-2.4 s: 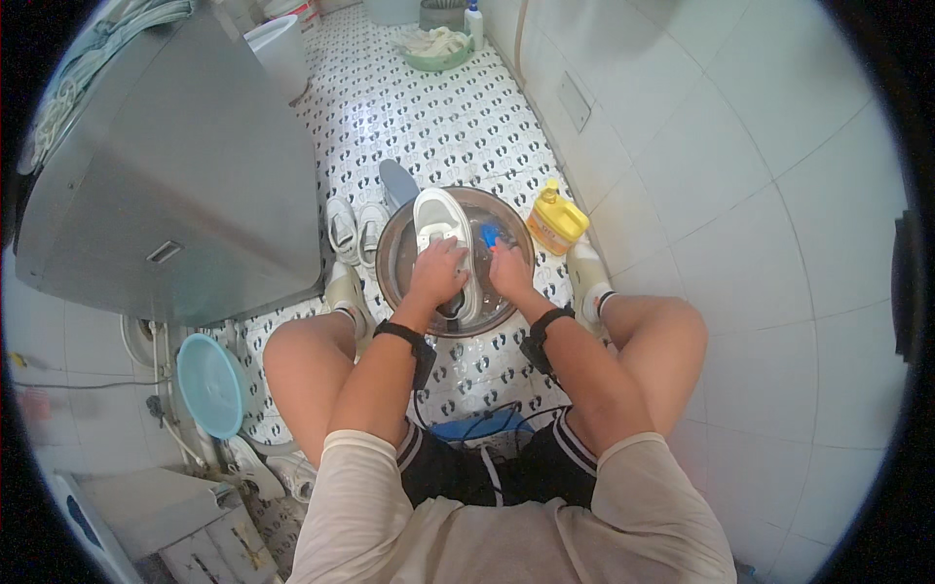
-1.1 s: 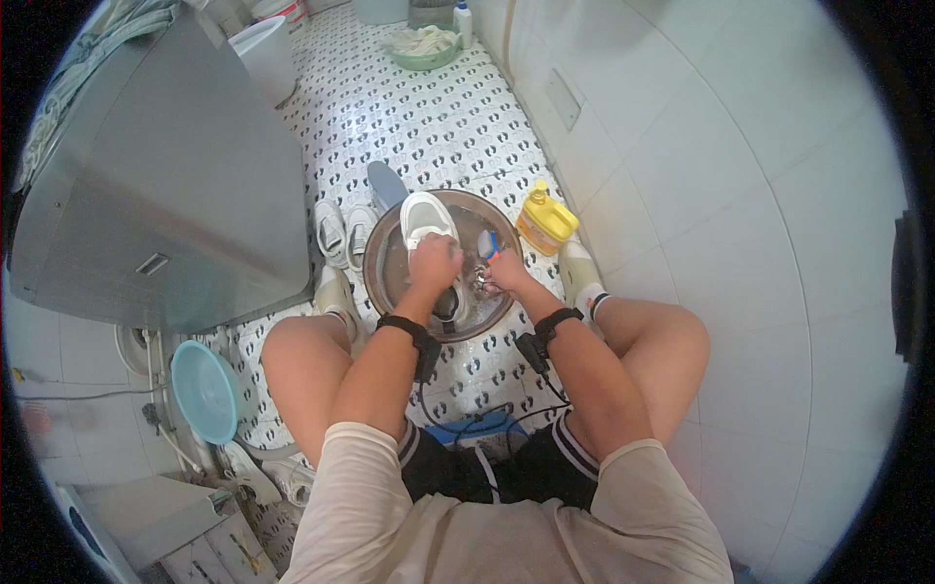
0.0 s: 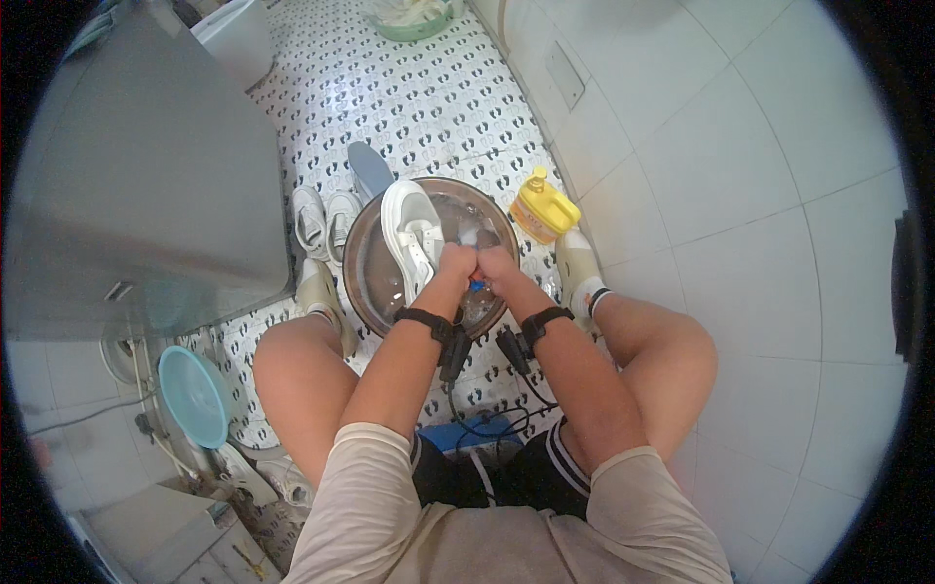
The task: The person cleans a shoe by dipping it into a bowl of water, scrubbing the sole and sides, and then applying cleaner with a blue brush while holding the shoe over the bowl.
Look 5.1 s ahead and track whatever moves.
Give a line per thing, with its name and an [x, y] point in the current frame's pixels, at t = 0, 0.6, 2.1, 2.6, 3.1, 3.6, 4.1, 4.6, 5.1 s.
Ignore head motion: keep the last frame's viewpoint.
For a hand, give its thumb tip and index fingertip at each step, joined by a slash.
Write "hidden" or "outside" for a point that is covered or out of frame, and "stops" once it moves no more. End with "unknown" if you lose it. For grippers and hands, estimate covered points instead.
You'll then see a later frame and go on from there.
blue and orange scrub brush: [475, 267] [463, 265] stops
left hand: [469, 247]/[473, 255] [457, 258]/[459, 258] [454, 257]/[453, 259] [450, 258]/[447, 260] [449, 258]/[446, 259] [453, 260]/[451, 259] [453, 259]/[446, 256] [455, 261]/[445, 258] [457, 261]/[453, 263]
right hand: [469, 252]/[467, 260] [454, 233]/[455, 246] [451, 242]/[454, 252] [444, 241]/[462, 243] [457, 240]/[456, 251] [449, 248]/[458, 247] [457, 242]/[455, 245] [458, 238]/[462, 246] [449, 240]/[461, 243]

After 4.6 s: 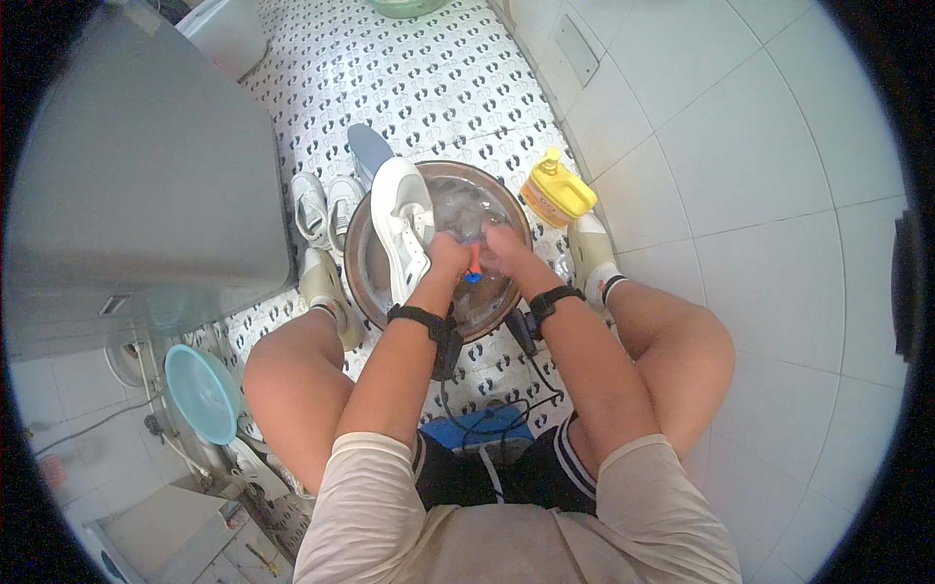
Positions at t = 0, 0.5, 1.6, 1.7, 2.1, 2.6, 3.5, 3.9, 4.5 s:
blue and orange scrub brush: [473, 253] [475, 254] [471, 263] [477, 263] [473, 248] [472, 245] [517, 197] [528, 190] [531, 191]
left hand: [470, 248]/[460, 244] [473, 248]/[468, 249] [474, 261]/[462, 251] [479, 261]/[467, 252] [463, 240]/[467, 235] [452, 228]/[456, 230] [514, 179]/[512, 185] [522, 178]/[515, 182] [528, 180]/[522, 181]
right hand: [473, 224]/[478, 231] [464, 227]/[477, 228] [462, 225]/[470, 226] [469, 223]/[480, 221] [466, 229]/[468, 232] [461, 232]/[467, 222] [532, 167]/[532, 176] [542, 155]/[547, 150] [535, 159]/[538, 153]

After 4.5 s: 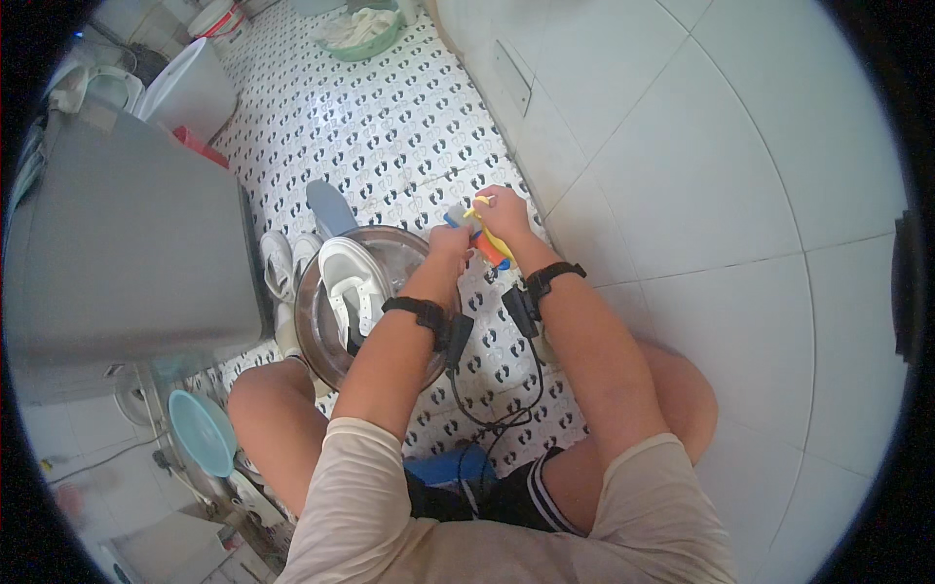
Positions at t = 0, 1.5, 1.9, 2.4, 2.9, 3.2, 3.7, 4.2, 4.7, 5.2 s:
white sneaker with dark sole: [356, 292] [356, 292] [356, 292] [356, 292] [387, 296] [387, 293] [370, 280] [326, 285] [313, 280] [322, 280]
blue and orange scrub brush: [476, 237] [482, 238] [472, 245] [418, 272] [416, 263] [411, 265] [406, 251] [366, 225] [342, 239] [359, 245]
left hand: [471, 226]/[467, 226] [475, 226]/[473, 230] [466, 232]/[463, 237] [397, 261]/[398, 261] [371, 281]/[347, 281] [375, 284]/[356, 282] [357, 268]/[331, 257] [321, 258]/[296, 246] [281, 241]/[289, 234] [270, 244]/[314, 222]
right hand: [475, 204]/[480, 196] [479, 206]/[486, 197] [473, 235]/[491, 239] [408, 282]/[414, 275] [399, 280]/[417, 261] [388, 284]/[413, 272] [374, 277]/[398, 265] [339, 267]/[370, 252] [316, 284]/[334, 249] [335, 296]/[355, 243]

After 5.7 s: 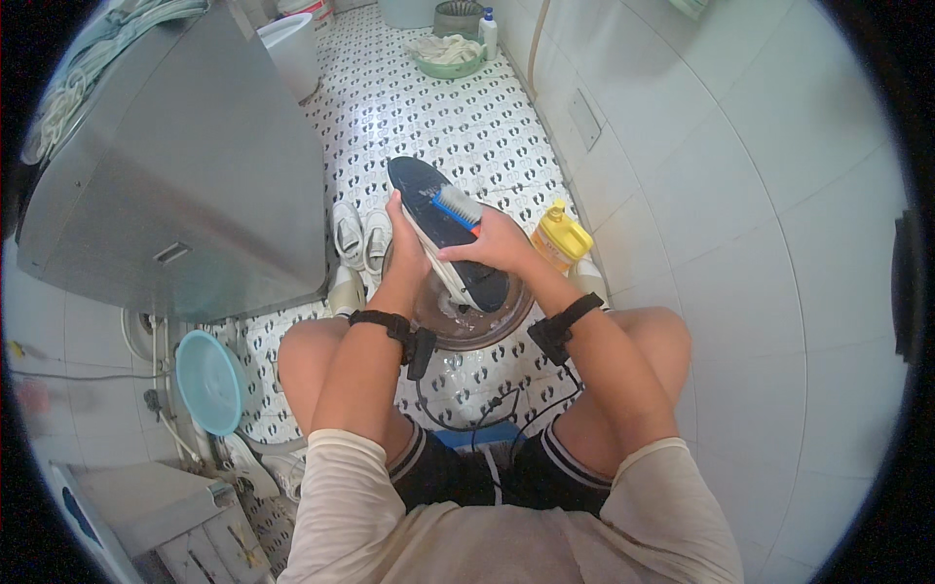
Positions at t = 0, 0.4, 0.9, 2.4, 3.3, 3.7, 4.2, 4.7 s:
blue and orange scrub brush: [470, 222] [475, 224] [488, 216] [499, 224] [493, 227] [497, 223] [500, 224] [498, 211]
left hand: [393, 191]/[435, 184] [396, 194]/[436, 187] [412, 204]/[435, 213] [443, 213]/[449, 211] [447, 223]/[447, 221] [451, 220]/[446, 224] [448, 225]/[455, 221] [442, 221]/[442, 201]
right hand: [448, 258]/[460, 216] [446, 256]/[460, 216] [457, 239]/[472, 225] [473, 238]/[481, 240] [470, 239]/[475, 240] [473, 237]/[478, 234] [473, 235]/[482, 235] [490, 219]/[500, 209]

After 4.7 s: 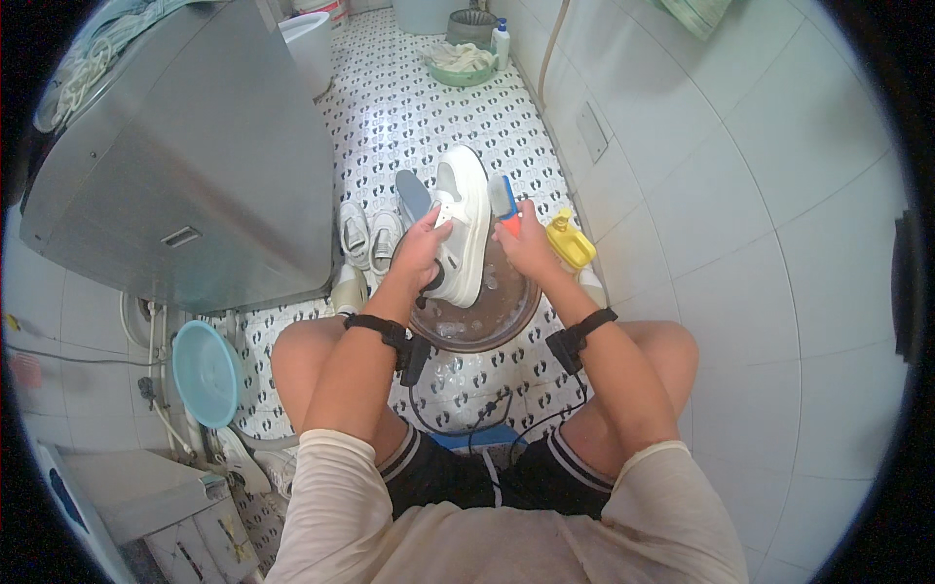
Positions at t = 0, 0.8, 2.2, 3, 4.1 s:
blue and orange scrub brush: [510, 216] [483, 210] [494, 192] [494, 203] [487, 225]
right hand: [502, 223]/[511, 214] [494, 219]/[494, 195] [500, 203]/[503, 176] [496, 213]/[503, 186] [487, 229]/[499, 205]

